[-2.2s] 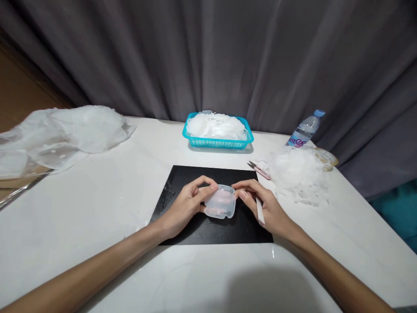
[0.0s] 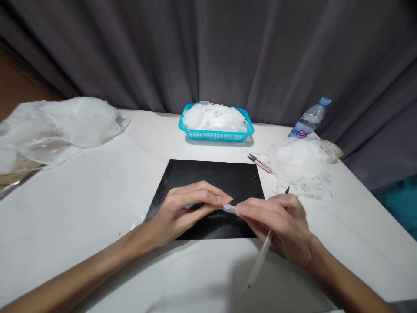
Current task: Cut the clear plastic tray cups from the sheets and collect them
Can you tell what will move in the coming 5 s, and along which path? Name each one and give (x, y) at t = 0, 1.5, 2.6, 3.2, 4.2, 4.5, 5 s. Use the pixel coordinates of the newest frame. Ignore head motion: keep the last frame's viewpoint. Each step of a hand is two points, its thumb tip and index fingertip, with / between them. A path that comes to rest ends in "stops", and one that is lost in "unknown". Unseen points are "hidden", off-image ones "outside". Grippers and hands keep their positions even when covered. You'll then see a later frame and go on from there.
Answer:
white craft knife: (263, 250) (258, 228) (255, 232) (255, 227) (255, 216) (251, 225) (253, 228)
small clear plastic tray cup: (230, 209) (233, 203) (227, 209) (223, 206) (223, 202) (220, 209) (224, 207)
left hand: (220, 208)/(231, 208) (220, 205)/(228, 206) (221, 211)/(225, 206) (220, 204)/(225, 203) (216, 198)/(218, 198) (221, 207)/(224, 200) (217, 208)/(225, 206)
right hand: (251, 216)/(238, 211) (241, 202)/(235, 194) (242, 207)/(232, 203) (238, 203)/(233, 203) (233, 203)/(235, 195) (235, 205)/(233, 203) (237, 206)/(234, 202)

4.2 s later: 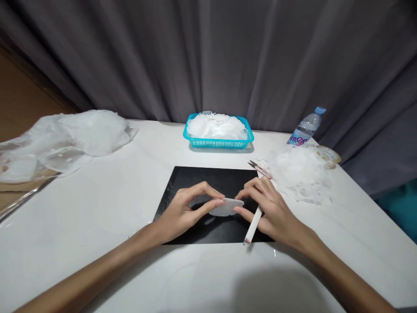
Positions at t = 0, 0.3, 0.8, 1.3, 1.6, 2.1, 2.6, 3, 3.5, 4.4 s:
white craft knife: (256, 220) (252, 228) (254, 231) (259, 225) (254, 227) (257, 218) (246, 213) (241, 220) (236, 223) (242, 219)
small clear plastic tray cup: (226, 207) (224, 213) (228, 212) (231, 205) (227, 207) (225, 200) (210, 117) hidden hidden hidden
clear plastic sheet of tray cups: (63, 149) (63, 149) (63, 149) (63, 149) (63, 149) (63, 149) (63, 149) (63, 149) (48, 150) (167, 193)
left hand: (220, 203)/(221, 202) (224, 212)/(228, 204) (221, 212)/(228, 210) (220, 209)/(227, 201) (220, 207)/(228, 203) (217, 195)/(221, 194) (219, 113)/(216, 115) (146, 115)/(143, 113) (79, 138)/(76, 137) (207, 209)/(213, 195)
right hand: (236, 207)/(237, 200) (238, 209)/(236, 208) (239, 210)/(237, 206) (243, 206)/(242, 204) (237, 210)/(236, 204) (242, 197)/(241, 192) (236, 195)/(233, 192) (232, 203)/(229, 201) (227, 206)/(223, 207) (227, 204)/(224, 198)

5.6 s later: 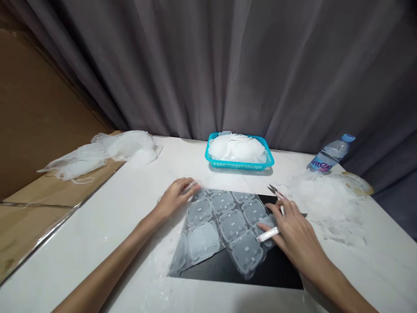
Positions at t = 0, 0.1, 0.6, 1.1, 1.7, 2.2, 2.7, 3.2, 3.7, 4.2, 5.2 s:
white craft knife: (275, 230) (256, 224) (218, 194) (222, 214) (231, 206) (232, 210) (239, 217) (238, 216) (244, 216) (236, 221) (236, 215)
clear plastic sheet of tray cups: (222, 228) (223, 231) (222, 233) (220, 232) (222, 235) (223, 238) (223, 241) (226, 240) stops
left hand: (200, 185)/(196, 191) (202, 187)/(201, 186) (206, 182)/(206, 187) (205, 181)/(201, 186) (215, 201)/(210, 202) (213, 199)/(212, 207) (213, 198)/(211, 201) (218, 208)/(215, 211) (218, 214)/(217, 209) (218, 211)/(215, 214) (219, 235)/(218, 226)
right hand: (263, 223)/(266, 207) (247, 214)/(242, 200) (210, 187)/(211, 189) (214, 194)/(216, 198) (222, 198)/(216, 198) (223, 202)/(220, 201) (223, 206)/(224, 205) (226, 208)/(223, 208) (225, 212)/(224, 205) (220, 216)/(221, 212) (229, 206)/(225, 208)

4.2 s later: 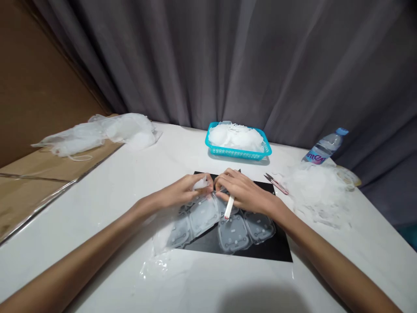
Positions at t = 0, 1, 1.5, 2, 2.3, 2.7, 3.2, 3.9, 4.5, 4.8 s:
white craft knife: (231, 201) (231, 197) (229, 210) (229, 213) (230, 215) (228, 221) (229, 229) (229, 227) (240, 204) (238, 211)
clear plastic sheet of tray cups: (222, 217) (221, 217) (222, 216) (227, 216) (229, 217) (232, 217) (234, 222) (240, 222) stops
torn section of clear plastic sheet: hidden hidden (181, 224) (181, 227) (181, 229) (180, 229) (181, 229) (181, 222) (153, 169) (110, 154)
left hand: (214, 189)/(211, 193) (214, 212)/(213, 206) (209, 207)/(208, 208) (210, 208)/(208, 206) (215, 208)/(208, 211) (212, 211)/(204, 213) (216, 212)/(201, 209) (208, 211)/(206, 216) (166, 139)/(162, 146) (123, 121)/(92, 122)
right hand: (216, 195)/(217, 192) (225, 188)/(220, 190) (216, 208)/(212, 198) (216, 207)/(215, 204) (217, 207)/(217, 207) (217, 212)/(221, 214) (218, 220)/(217, 217) (217, 219)/(223, 221) (222, 197)/(214, 181) (226, 214)/(216, 198)

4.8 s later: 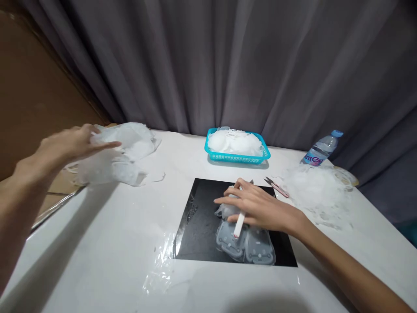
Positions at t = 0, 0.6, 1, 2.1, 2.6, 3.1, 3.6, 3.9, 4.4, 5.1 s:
white craft knife: (241, 217) (263, 190) (255, 194) (268, 224) (281, 194) (273, 218) (271, 217) (271, 218) (273, 222) (279, 207)
clear plastic sheet of tray cups: (245, 231) (239, 206) (229, 204) (235, 241) (233, 245) stops
torn section of clear plastic sheet: (111, 165) (121, 169) stops
small clear plastic tray cup: hidden hidden hidden (244, 199) (244, 199) (244, 199) (244, 199) (244, 199) (244, 199) (250, 189)
left hand: (124, 132)/(92, 133) (224, 196)/(218, 200) (213, 175)/(209, 174) (242, 217)/(236, 190) (236, 239)/(245, 200) (246, 221)/(245, 194) (246, 221)/(243, 193) (246, 220)/(244, 193) (245, 221)/(245, 194) (245, 218)/(240, 184)
right hand: (229, 221)/(218, 206) (250, 192)/(244, 188) (251, 206)/(259, 197) (261, 236)/(279, 244) (265, 184)/(253, 189) (253, 215)/(250, 214) (251, 214)/(249, 214) (252, 213)/(248, 215) (253, 215)/(248, 216) (264, 184)/(256, 182)

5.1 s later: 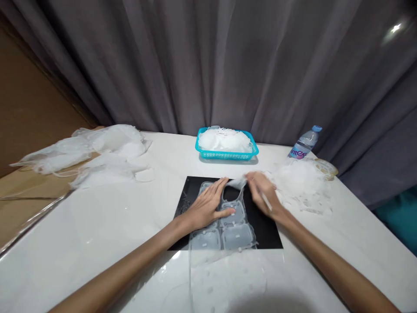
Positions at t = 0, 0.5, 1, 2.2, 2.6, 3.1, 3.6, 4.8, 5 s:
white craft knife: (265, 198) (268, 192) (243, 205) (246, 204) (248, 203) (250, 206) (248, 193) (247, 194) (251, 194)
small clear plastic tray cup: (237, 183) (227, 185) (220, 189) (223, 191) (222, 190) (223, 191) (218, 214) (216, 137) hidden
left hand: (234, 212)/(230, 180) (232, 187)/(230, 185) (226, 185)/(221, 184) (230, 195)/(224, 190) (229, 193)/(220, 190) (230, 194)/(223, 192) (230, 221)/(222, 213) (228, 136)/(223, 129) (223, 162)/(221, 151)
right hand: (250, 179)/(243, 178) (244, 182)/(234, 177) (230, 198)/(231, 177) (233, 196)/(235, 195) (231, 197)/(229, 194) (234, 197)/(233, 200) (247, 184)/(246, 188) (243, 183)/(243, 185) (247, 180)/(244, 184)

